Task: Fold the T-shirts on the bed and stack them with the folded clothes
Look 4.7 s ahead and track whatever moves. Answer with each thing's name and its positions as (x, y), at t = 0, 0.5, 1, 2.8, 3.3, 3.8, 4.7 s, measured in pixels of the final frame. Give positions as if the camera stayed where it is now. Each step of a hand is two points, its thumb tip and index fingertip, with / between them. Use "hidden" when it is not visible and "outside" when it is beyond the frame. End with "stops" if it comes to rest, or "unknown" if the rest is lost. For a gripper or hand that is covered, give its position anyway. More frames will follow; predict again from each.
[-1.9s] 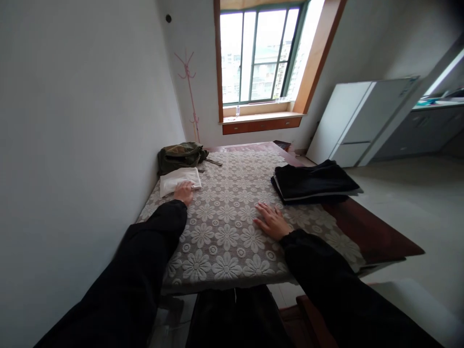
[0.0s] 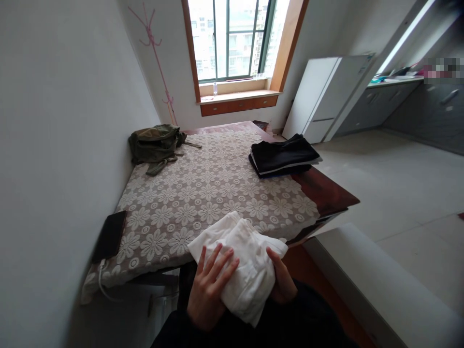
white T-shirt with black print: (241, 265) (230, 256) (222, 257) (326, 250) (214, 186) (200, 178) (197, 179)
right hand: (263, 247)/(242, 242) (264, 267)/(256, 245) (275, 241)/(276, 238) unknown

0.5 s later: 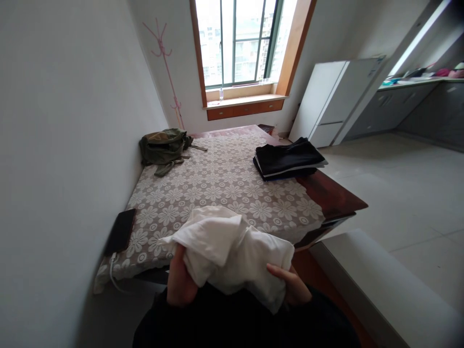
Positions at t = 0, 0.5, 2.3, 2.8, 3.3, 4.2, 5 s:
white T-shirt with black print: (232, 253) (225, 254) (327, 249) (219, 188) (205, 180) stops
right hand: (266, 267)/(259, 246) (278, 242)/(279, 239) unknown

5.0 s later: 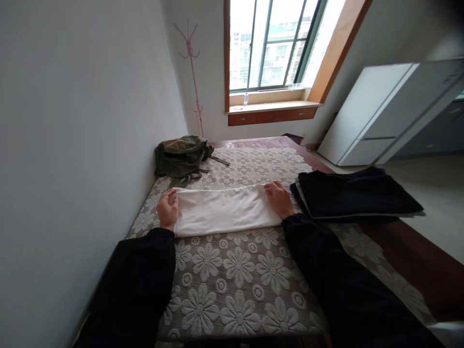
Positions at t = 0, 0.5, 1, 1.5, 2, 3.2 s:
white T-shirt with black print: (225, 210) (224, 211) (237, 257) (238, 275) (238, 267) (238, 269)
left hand: (176, 198)/(176, 191) (169, 199)/(167, 191) (137, 297)/(141, 289) (130, 347)/(134, 341) (143, 336)/(153, 324) outside/(150, 335)
right hand: (269, 191)/(264, 188) (278, 195)/(274, 197) (337, 273)/(326, 270) (359, 321)/(347, 316) (350, 310)/(336, 304) (355, 313)/(341, 298)

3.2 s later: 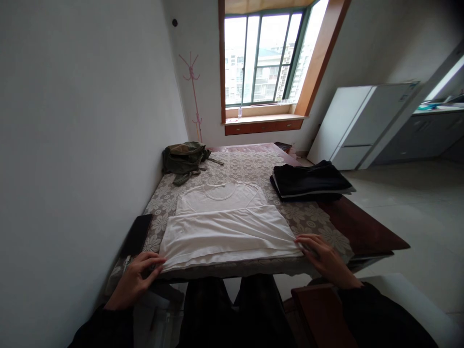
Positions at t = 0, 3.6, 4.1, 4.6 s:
white T-shirt with black print: (226, 225) (229, 248) (230, 242) (230, 242)
left hand: (161, 268)/(166, 264) (190, 305)/(191, 307) (233, 295)/(235, 287) (224, 299)/(225, 292)
right hand: (303, 250)/(295, 243) (310, 309)/(317, 321) (244, 301)/(234, 286) (249, 299)/(241, 292)

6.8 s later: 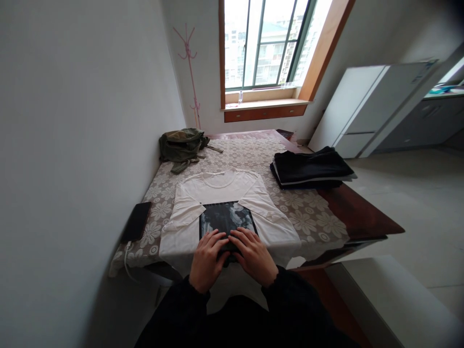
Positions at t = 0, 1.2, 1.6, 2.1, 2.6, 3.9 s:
right hand: (238, 252)/(227, 239) (237, 245)/(234, 250) (238, 245)/(235, 249) (235, 248)/(230, 243) (235, 250)/(229, 234) (234, 256)/(226, 234)

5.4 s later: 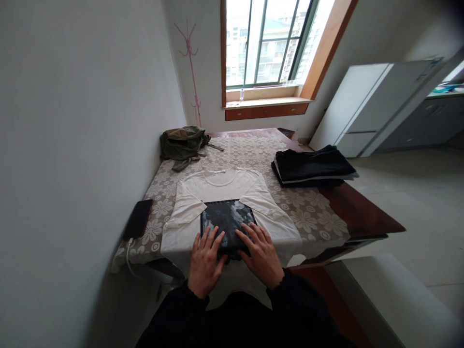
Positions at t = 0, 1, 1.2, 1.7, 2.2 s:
left hand: (221, 254)/(225, 233) (216, 249)/(224, 236) (201, 251)/(209, 240) (165, 255)/(168, 248) (168, 257)/(167, 258)
right hand: (242, 248)/(234, 231) (245, 247)/(235, 233) (258, 246)/(251, 235) (296, 245)/(295, 237) (297, 249)/(296, 249)

